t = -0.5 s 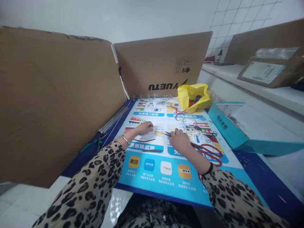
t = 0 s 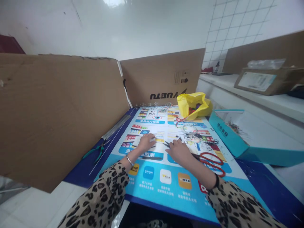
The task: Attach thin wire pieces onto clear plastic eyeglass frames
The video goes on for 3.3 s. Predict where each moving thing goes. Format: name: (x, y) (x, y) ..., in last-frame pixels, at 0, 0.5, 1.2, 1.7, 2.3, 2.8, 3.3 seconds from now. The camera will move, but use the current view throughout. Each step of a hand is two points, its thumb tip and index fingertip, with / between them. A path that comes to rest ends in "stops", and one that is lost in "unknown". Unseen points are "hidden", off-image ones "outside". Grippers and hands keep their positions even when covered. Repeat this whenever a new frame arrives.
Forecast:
left hand: (155, 141)/(155, 137) (153, 135)/(157, 135) (153, 136)/(156, 133) (153, 136)/(156, 132) (136, 116)/(139, 116) (119, 130)/(118, 128) unknown
right hand: (168, 149)/(171, 146) (163, 138)/(157, 132) (159, 137)/(162, 136) (159, 138)/(155, 130) (159, 134)/(159, 131) (161, 134)/(160, 133) (162, 134)/(161, 133)

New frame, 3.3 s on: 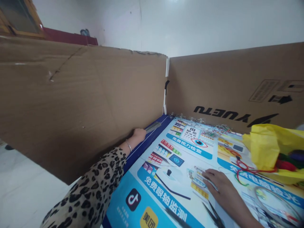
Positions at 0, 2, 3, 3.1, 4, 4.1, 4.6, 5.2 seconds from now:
small bunch of thin silver wires: hidden hidden (142, 111) (141, 114) (146, 108) (152, 114) (155, 124) (155, 108)

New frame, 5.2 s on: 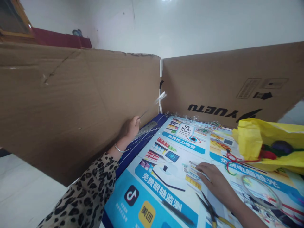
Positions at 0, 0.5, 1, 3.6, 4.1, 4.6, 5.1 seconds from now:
small bunch of thin silver wires: (150, 107) (176, 146) (138, 113) (135, 113) (140, 119) (164, 126) (163, 127)
left hand: (139, 120)/(141, 119) (177, 162)/(180, 164) (142, 135)/(144, 135) (137, 139)/(140, 138) (151, 150)/(152, 150) (166, 159)/(168, 161) (166, 162)/(168, 164)
right hand: (198, 173)/(196, 169) (202, 168)/(198, 168) (187, 177)/(186, 177) (137, 158)/(138, 154) (229, 209)/(230, 213) outside/(214, 209) outside/(218, 208)

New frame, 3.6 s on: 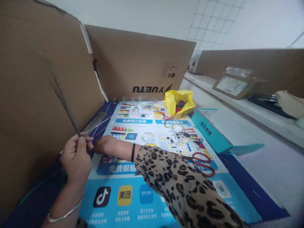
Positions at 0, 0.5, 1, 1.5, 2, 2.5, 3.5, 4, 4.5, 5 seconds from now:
small bunch of thin silver wires: (66, 104) (79, 110) (115, 111) (115, 112) (142, 129) (158, 153) (150, 155) (149, 154) (150, 157) (149, 160)
left hand: (85, 138)/(89, 135) (109, 141)/(111, 139) (127, 141)/(129, 141) (128, 143)/(130, 144) (128, 146)/(133, 145) (126, 157)/(134, 155) (132, 157)/(135, 154) (134, 155)/(129, 157) (130, 160)/(132, 158) (130, 161)/(133, 160)
right hand: (95, 159)/(94, 154) (171, 146)/(172, 148) (169, 164)/(165, 152) (170, 160)/(167, 150) (172, 158)/(168, 149) (181, 151)/(184, 155) (170, 158)/(166, 157) (169, 158)/(166, 155) unknown

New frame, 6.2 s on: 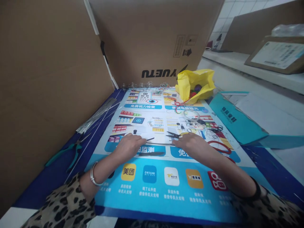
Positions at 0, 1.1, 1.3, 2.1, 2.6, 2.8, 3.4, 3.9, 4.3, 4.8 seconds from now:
small bunch of thin silver wires: (158, 144) (157, 144) (157, 144) (157, 144) (158, 144) (158, 146) (155, 150) (157, 153) (159, 149) (156, 145)
left hand: (141, 143)/(144, 144) (141, 144)/(142, 144) (141, 144)/(141, 146) (141, 144)/(140, 147) (144, 145)/(141, 148) (141, 148)/(141, 151) (138, 151)/(139, 154) (139, 154)/(139, 157) (143, 152)/(140, 155) (144, 146)/(140, 151)
right hand: (179, 146)/(174, 145) (173, 146)/(174, 149) (173, 146)/(173, 150) (172, 147)/(170, 149) (173, 147)/(173, 150) (174, 149)/(173, 152) (173, 154)/(171, 155) (172, 156)/(174, 159) (171, 149)/(175, 152) (171, 146)/(173, 148)

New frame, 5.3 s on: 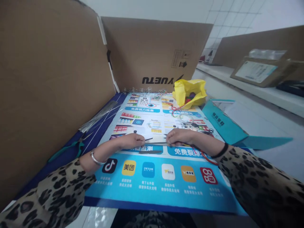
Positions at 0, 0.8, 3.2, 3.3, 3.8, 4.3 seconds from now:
small bunch of thin silver wires: (156, 143) (156, 142) (158, 124) (158, 124) (160, 124) (155, 120)
red-handled scissors: (207, 156) (207, 156) (202, 136) (204, 130) (220, 126) (168, 151)
left hand: (145, 144)/(141, 148) (147, 142)/(140, 145) (144, 137)/(144, 142) (144, 136)/(144, 142) (145, 135)/(144, 142) (143, 134)/(143, 140)
right hand: (168, 144)/(169, 146) (170, 144)/(170, 145) (197, 136)/(193, 135) (202, 129)/(199, 131) (216, 120)/(211, 129) (159, 151)/(163, 152)

